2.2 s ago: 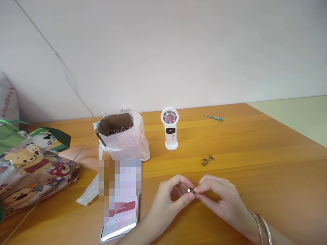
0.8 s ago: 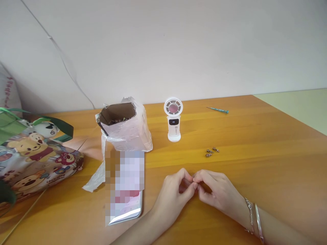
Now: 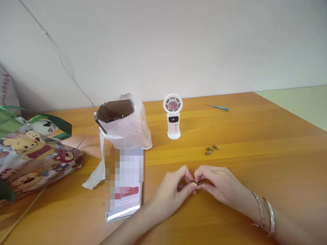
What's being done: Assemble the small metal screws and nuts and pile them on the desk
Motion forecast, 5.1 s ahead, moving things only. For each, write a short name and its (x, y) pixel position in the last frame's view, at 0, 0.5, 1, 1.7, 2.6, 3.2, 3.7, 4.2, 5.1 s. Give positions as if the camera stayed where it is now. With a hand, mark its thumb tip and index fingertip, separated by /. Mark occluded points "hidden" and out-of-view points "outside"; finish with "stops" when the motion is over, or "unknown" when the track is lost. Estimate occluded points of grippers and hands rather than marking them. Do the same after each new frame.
small metal screw-and-nut fastener: (198, 183) (196, 179) (197, 181) (198, 181) (197, 183) (197, 182) (195, 176) (195, 175) (193, 172)
left hand: (196, 185)/(194, 189) (192, 181)/(192, 182) (193, 181)/(193, 184) (194, 186)/(193, 186) (191, 183)/(189, 187) (192, 181)/(188, 185) (190, 177)/(186, 185) (193, 174)/(187, 185) (192, 175)/(192, 174)
right hand: (197, 182)/(199, 185) (199, 180)/(197, 183) (200, 185)/(203, 187) (202, 185)/(200, 187) (203, 185)/(206, 189) (203, 185)/(202, 188) (200, 183)/(203, 187) (200, 178)/(202, 184) (201, 172)/(198, 174)

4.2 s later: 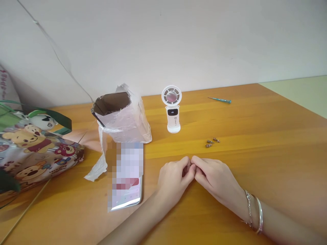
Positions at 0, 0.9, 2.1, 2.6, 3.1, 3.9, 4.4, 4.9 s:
left hand: (191, 166)/(186, 177) (190, 168)/(190, 166) (189, 169)/(189, 170) (192, 170)/(189, 176) (193, 166)/(189, 175) (190, 168)/(189, 174) (190, 166)/(191, 176) (191, 172)/(194, 178)
right hand: (199, 170)/(201, 176) (199, 164)/(196, 166) (198, 169)/(199, 173) (199, 171)/(204, 175) (199, 166)/(199, 172) (198, 168)/(199, 172) (196, 170)/(195, 170) (197, 174)/(198, 176)

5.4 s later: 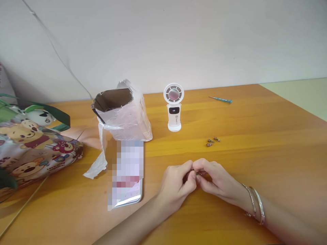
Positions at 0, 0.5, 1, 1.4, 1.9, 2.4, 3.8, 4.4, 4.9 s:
small metal screw-and-nut fastener: (199, 173) (197, 167) (196, 162) (196, 162) (196, 163) (197, 164) (196, 167) (193, 164) (193, 165)
left hand: (193, 173)/(197, 181) (192, 172)/(194, 183) (192, 167)/(189, 175) (195, 165)/(193, 176) (195, 164)/(194, 175) (194, 165)/(195, 174) (192, 170)/(192, 176) (189, 167)/(191, 166) (189, 169)/(188, 170)
right hand: (198, 178)/(199, 179) (197, 178)/(196, 180) (197, 167)/(198, 169) (196, 165)/(202, 174) (199, 165)/(202, 173) (198, 168)/(194, 167) (199, 172)/(197, 169) (200, 165)/(200, 171) (199, 165)/(197, 167)

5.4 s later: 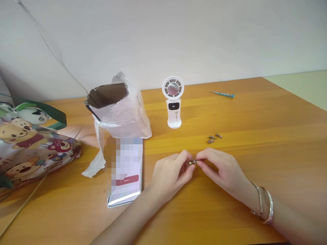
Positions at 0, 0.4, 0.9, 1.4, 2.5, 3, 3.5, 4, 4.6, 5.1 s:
left hand: (190, 166)/(190, 166) (191, 164)/(188, 166) (191, 163)/(189, 167) (194, 165)/(190, 171) (194, 163)/(194, 173) (196, 162)/(194, 173) (192, 165)/(192, 172) (192, 167)/(191, 174) (196, 165)/(196, 173) (196, 165)/(195, 173)
right hand: (200, 162)/(197, 165) (200, 164)/(199, 169) (202, 167)/(203, 170) (203, 168)/(208, 170) (201, 163)/(203, 168) (201, 160)/(203, 168) (199, 166)/(194, 165) (198, 164)/(198, 165) (202, 167)/(202, 167) (202, 168)/(201, 166)

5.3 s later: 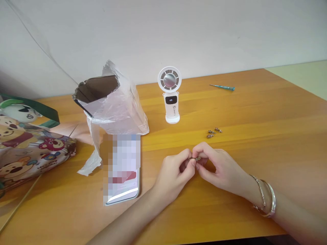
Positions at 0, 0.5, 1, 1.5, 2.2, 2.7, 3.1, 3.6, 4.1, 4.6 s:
small metal screw-and-nut fastener: (197, 159) (199, 162) (197, 162) (193, 162) (194, 162) (190, 154) (187, 152) (190, 153) (190, 156) (190, 158)
left hand: (193, 161)/(193, 170) (193, 166)/(190, 175) (192, 166)/(189, 174) (190, 166)/(189, 173) (189, 165)/(186, 172) (186, 159)/(188, 161) (187, 156)/(187, 153) (187, 157)/(188, 154) (187, 158)/(185, 159) (189, 159)/(187, 162)
right hand: (199, 165)/(197, 163) (197, 165)/(201, 166) (197, 165)/(199, 166) (197, 164)/(198, 164) (198, 164)/(198, 165) (200, 156)/(200, 157) (198, 152)/(198, 150) (197, 155)/(197, 152) (197, 158)/(194, 156) (195, 159)/(193, 160)

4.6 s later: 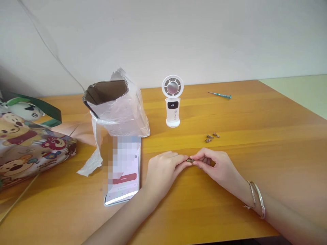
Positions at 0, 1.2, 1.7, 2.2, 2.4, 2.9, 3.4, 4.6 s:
small metal screw-and-nut fastener: (190, 161) (204, 132) stops
small metal screw-and-nut fastener: hidden hidden hidden hidden hidden (107, 94) (192, 156) (193, 161)
left hand: (189, 162)/(186, 164) (180, 162)/(187, 164) (84, 88)/(103, 89) (113, 101)/(123, 104) (112, 101)/(122, 104) (105, 101)/(103, 101) (193, 160)/(188, 158) (192, 165)/(189, 166)
right hand: (194, 162)/(192, 163) (208, 130)/(206, 132) (216, 133)/(209, 132) (224, 130)/(218, 131) (223, 130)/(217, 131) (221, 133)/(217, 134) (197, 160)/(194, 155) (198, 166)/(198, 170)

